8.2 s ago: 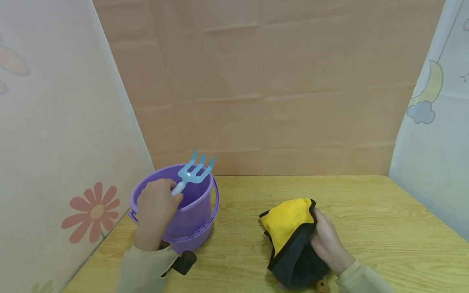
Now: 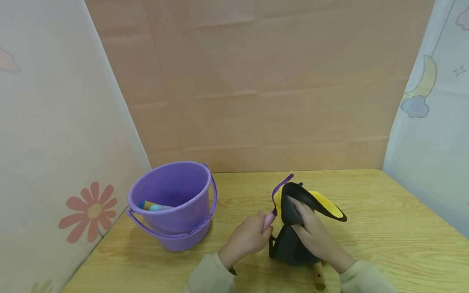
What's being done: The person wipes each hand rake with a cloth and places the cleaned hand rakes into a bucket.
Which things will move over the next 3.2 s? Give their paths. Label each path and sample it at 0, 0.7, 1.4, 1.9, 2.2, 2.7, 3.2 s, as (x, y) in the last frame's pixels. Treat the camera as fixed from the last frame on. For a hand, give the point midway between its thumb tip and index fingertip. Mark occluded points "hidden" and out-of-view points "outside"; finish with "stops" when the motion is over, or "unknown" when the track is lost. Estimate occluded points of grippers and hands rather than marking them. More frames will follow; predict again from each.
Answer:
purple hand rake with pink handle: (274, 212) (274, 218) (280, 227) (279, 224) (278, 224) (278, 226) hidden
left hand: (274, 232) (274, 237) (277, 250) stops
right hand: (293, 209) (285, 208) (294, 203) (294, 199) (297, 196) (307, 202) unknown

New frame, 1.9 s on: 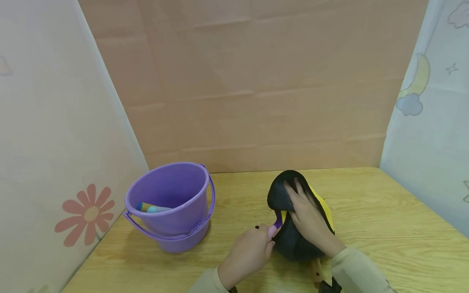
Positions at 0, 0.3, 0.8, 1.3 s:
yellow and dark gray cloth: (298, 213) (299, 213) (302, 222) hidden
right hand: (293, 198) (296, 195) (305, 201) unknown

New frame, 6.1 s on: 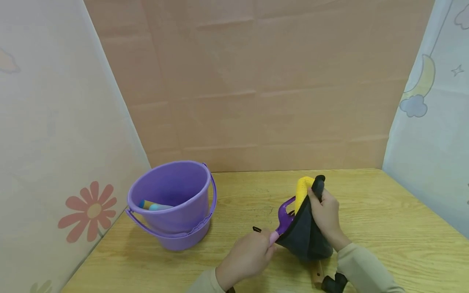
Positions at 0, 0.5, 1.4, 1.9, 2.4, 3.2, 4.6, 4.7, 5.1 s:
purple hand rake with pink handle: (280, 230) (270, 222) (268, 216) (267, 225) (278, 226) (285, 231) (266, 212) (267, 211) (275, 213)
yellow and dark gray cloth: (306, 221) (313, 218) (296, 219) (294, 228) (298, 227) (301, 227) (311, 223) (308, 223) (298, 223)
left hand: (277, 252) (268, 244) (267, 237) (273, 240) (280, 248) (283, 255) (264, 235) (265, 233) (274, 235)
right hand: (316, 196) (332, 186) (300, 211) (273, 217) (281, 201) (302, 195) (327, 190) (321, 190) (315, 188)

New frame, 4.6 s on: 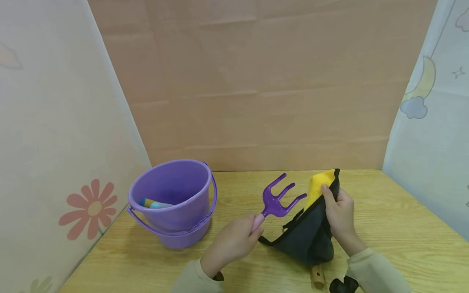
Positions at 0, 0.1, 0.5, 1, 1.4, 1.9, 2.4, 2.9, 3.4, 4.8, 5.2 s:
purple hand rake with pink handle: (266, 212) (268, 210) (275, 212) (282, 214) (282, 215) (282, 219) (279, 221) (277, 224) (277, 224) (281, 216) (280, 218)
yellow and dark gray cloth: (311, 223) (308, 223) (298, 223) (292, 227) (288, 230) (289, 229) (293, 228) (297, 219) (298, 221) (289, 227) (291, 227)
left hand: (264, 234) (265, 232) (274, 234) (281, 236) (281, 238) (280, 241) (278, 244) (275, 245) (274, 244) (280, 238) (279, 240)
right hand: (327, 190) (321, 190) (315, 188) (308, 197) (301, 201) (314, 200) (316, 193) (323, 188) (327, 185) (305, 197) (313, 194)

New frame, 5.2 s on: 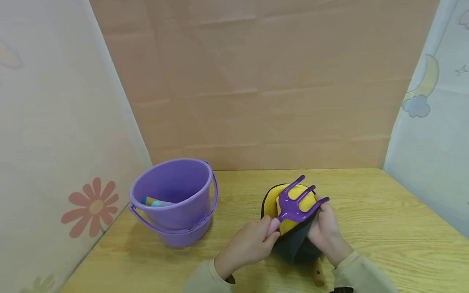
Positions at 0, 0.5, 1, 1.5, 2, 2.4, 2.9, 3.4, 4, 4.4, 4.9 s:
purple hand rake with pink handle: (281, 216) (281, 219) (279, 221) (277, 223) (277, 220) (279, 219) (281, 220) (281, 223) (276, 222) (266, 210) (234, 179)
left hand: (280, 239) (279, 240) (277, 243) (275, 245) (275, 242) (277, 240) (279, 242) (278, 245) (272, 244) (264, 231) (230, 200)
right hand: (314, 193) (317, 191) (324, 190) (328, 191) (317, 194) (311, 198) (311, 195) (316, 193) (315, 192) (323, 191) (320, 195)

